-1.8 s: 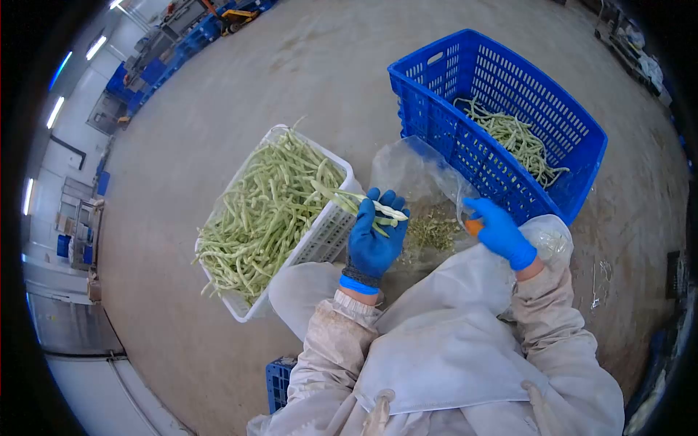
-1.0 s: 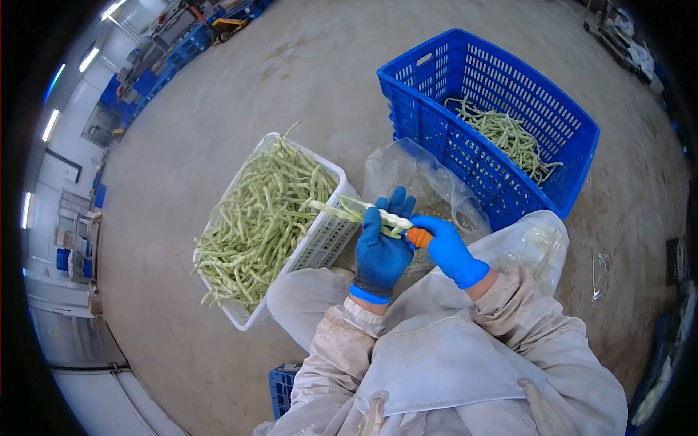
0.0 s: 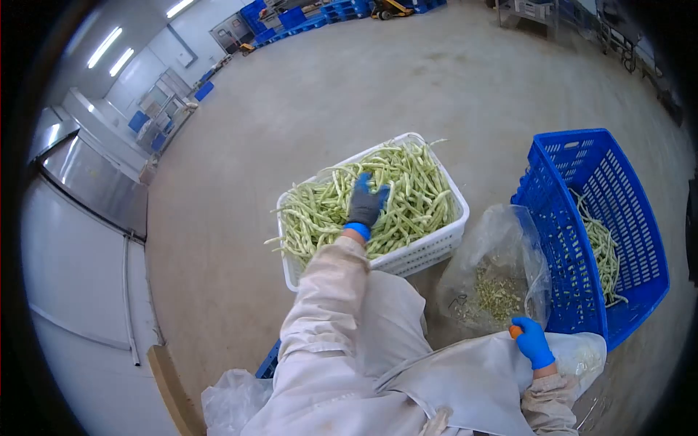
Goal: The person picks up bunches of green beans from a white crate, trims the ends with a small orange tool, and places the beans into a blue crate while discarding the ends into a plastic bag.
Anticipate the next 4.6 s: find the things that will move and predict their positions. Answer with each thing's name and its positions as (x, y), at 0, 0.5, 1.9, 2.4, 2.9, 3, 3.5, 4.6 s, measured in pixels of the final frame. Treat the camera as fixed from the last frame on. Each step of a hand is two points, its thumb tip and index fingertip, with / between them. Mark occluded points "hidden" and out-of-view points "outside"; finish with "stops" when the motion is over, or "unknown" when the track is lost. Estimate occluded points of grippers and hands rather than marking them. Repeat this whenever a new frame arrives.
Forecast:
small orange cutting tool: (515, 331) (513, 324) (514, 320) (545, 253) (560, 285) (552, 303) (554, 312) (570, 290)
bunch of green beans: hidden (342, 180) (303, 196) (493, 264) (507, 301) (506, 293) (505, 295) (504, 300)
left hand: (389, 188)/(369, 174) (361, 186)/(333, 179) (307, 191)/(306, 166) (485, 271)/(500, 241) (511, 308)/(521, 287) (514, 302)/(520, 279) (509, 302)/(518, 280) (510, 314)/(519, 285)
right hand: (512, 330)/(514, 322) (511, 322)/(510, 318) (511, 318)/(510, 311) (545, 245)/(537, 234) (552, 281)/(547, 274) (549, 297)/(553, 281) (554, 305)/(562, 280) (574, 281)/(584, 257)

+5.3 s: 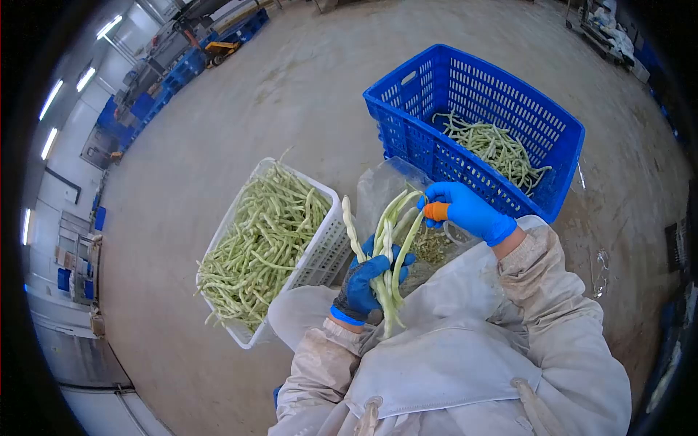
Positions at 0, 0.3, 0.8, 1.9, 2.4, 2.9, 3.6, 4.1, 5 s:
small orange cutting tool: (436, 211) (434, 221) (443, 217) (441, 230) (447, 223) (418, 255) (429, 215) (426, 219) (453, 227)
bunch of green beans: (384, 256) (386, 263) (387, 266) (376, 277) (372, 275) (373, 277) (387, 278) (383, 284) (364, 273)
left hand: (384, 260)/(389, 235) (392, 266)/(394, 241) (401, 270)/(402, 249) (386, 295)/(397, 258) (383, 289)/(390, 259) (387, 286)/(392, 259) (401, 291)/(404, 257) (396, 299)/(407, 265) (364, 293)/(381, 252)
right hand: (426, 212)/(422, 209) (426, 220)/(422, 216) (437, 212)/(427, 194) (434, 232)/(414, 220) (445, 212)/(437, 199) (416, 251)/(398, 239) (426, 212)/(406, 195) (424, 218)/(403, 213) (445, 221)/(433, 205)

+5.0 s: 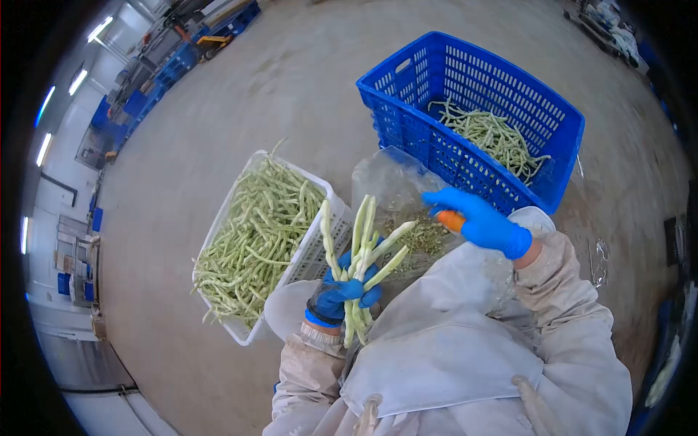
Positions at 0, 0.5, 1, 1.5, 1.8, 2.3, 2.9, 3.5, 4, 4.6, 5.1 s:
small orange cutting tool: (450, 220) (433, 225) (411, 271) (395, 271) (410, 226) (419, 219) (428, 212) (401, 262) (415, 255) (405, 249) (413, 252)
bunch of green beans: (358, 270) (357, 272) (343, 237) (350, 231) (373, 231) (382, 242) (350, 234) (345, 234) (322, 233) (338, 235) (344, 240)
left hand: (358, 291)/(376, 247) (356, 291)/(374, 248) (354, 237)/(348, 221) (370, 229)/(365, 218) (385, 243)/(374, 217) (397, 266)/(387, 230) (354, 226)/(354, 213) (345, 224)/(339, 210) (316, 221)/(315, 210) (328, 221)/(333, 209) (338, 236)/(352, 216)
right hand: (442, 214)/(429, 197) (431, 222)/(417, 212) (402, 268)/(395, 247) (389, 267)/(386, 250) (400, 226)/(393, 207) (411, 220)/(401, 218) (422, 209)/(413, 196) (394, 259)/(388, 252) (410, 247)/(402, 234) (399, 241)/(390, 239) (401, 257)/(392, 256)

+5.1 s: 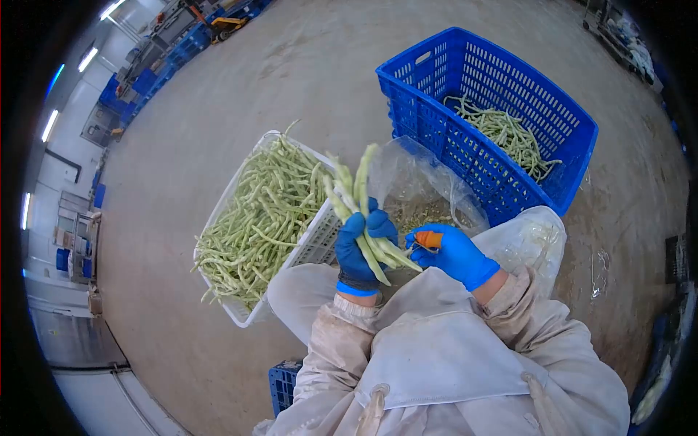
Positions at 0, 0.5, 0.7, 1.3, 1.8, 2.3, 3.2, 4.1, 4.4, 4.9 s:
small orange cutting tool: (429, 240) (416, 252) (432, 250) (447, 241) (424, 271) (437, 241) (421, 256) (418, 225) (404, 276) (409, 236)
bunch of green beans: (362, 221) (359, 223) (361, 223) (377, 236) (364, 227) (376, 233) (346, 230) (361, 224) (351, 207) (346, 206)
left hand: (356, 216)/(371, 197) (342, 209)/(354, 187) (347, 209)/(361, 189) (386, 238)/(392, 220) (369, 229)/(373, 206) (384, 239)/(387, 224) (339, 216)/(336, 200) (347, 213)/(353, 201) (335, 195)/(345, 176) (337, 197)/(346, 177)
right hand: (416, 244)/(407, 242) (408, 247)/(396, 247) (419, 246)/(407, 244) (429, 242)/(420, 241) (414, 273)/(410, 266) (424, 243)/(407, 234) (414, 246)/(405, 222) (410, 225)/(409, 224) (401, 275)/(397, 271) (402, 234)/(395, 221)

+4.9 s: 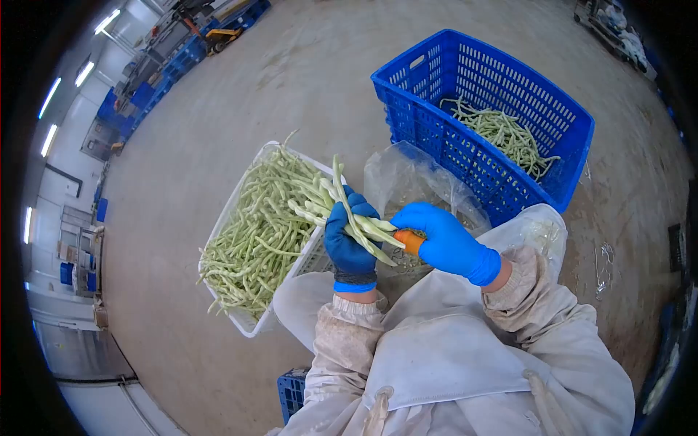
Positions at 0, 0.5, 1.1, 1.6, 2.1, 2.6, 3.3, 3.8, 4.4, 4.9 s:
small orange cutting tool: (409, 241) (406, 242) (416, 219) (440, 225) (420, 246) (463, 218) (398, 247) (405, 246) (415, 246) (418, 230)
bunch of green beans: (347, 215) (350, 218) (361, 218) (343, 217) (350, 219) (364, 223) (354, 217) (353, 215) (366, 219) (336, 205)
left hand: (338, 206)/(345, 185) (343, 206)/(348, 192) (356, 208)/(362, 195) (335, 206)/(344, 189) (343, 209)/(354, 194) (360, 212)/(368, 199) (367, 205)/(364, 197) (364, 206)/(361, 199) (364, 210)/(369, 203) (315, 195)/(322, 185)
right hand: (402, 240)/(395, 228) (400, 240)/(398, 229) (412, 221)/(405, 214) (433, 217)/(426, 201) (414, 244)/(409, 237) (460, 200)/(454, 187) (394, 245)/(387, 233) (402, 242)/(401, 237) (413, 244)/(406, 245) (412, 227)/(402, 201)

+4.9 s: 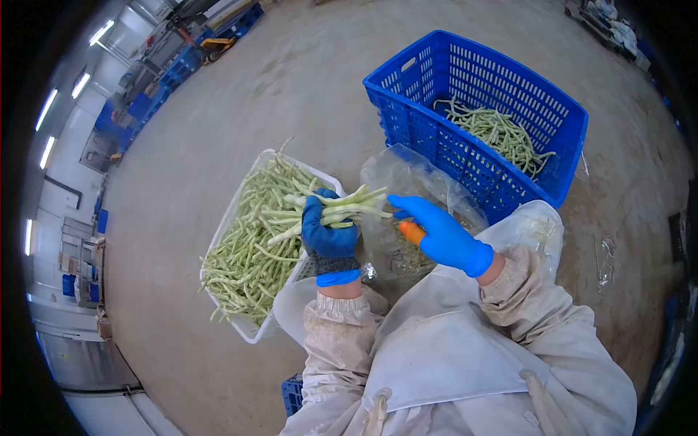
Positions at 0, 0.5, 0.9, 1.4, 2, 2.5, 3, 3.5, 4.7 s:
small orange cutting tool: (411, 231) (408, 224) (450, 219) (424, 216) (377, 212) (398, 229) (436, 239) (447, 253) (443, 254)
bunch of green beans: (330, 210) (337, 213) (308, 202) (324, 198) (335, 196) (336, 194) (353, 167) hidden hidden
left hand: (309, 201)/(316, 190) (321, 202)/(328, 193) (294, 192)/(304, 181) (314, 189)/(321, 182) (316, 189)/(324, 181) (316, 188)/(324, 181) (360, 157)/(356, 153) (307, 166)/(294, 155) (170, 272)/(166, 268)
right hand: (405, 229)/(394, 204) (402, 222)/(397, 214) (445, 209)/(440, 204) (414, 228)/(389, 207) (373, 208)/(371, 199) (400, 224)/(387, 208) (436, 240)/(437, 235) (444, 255)/(442, 251) (440, 255)/(438, 252)

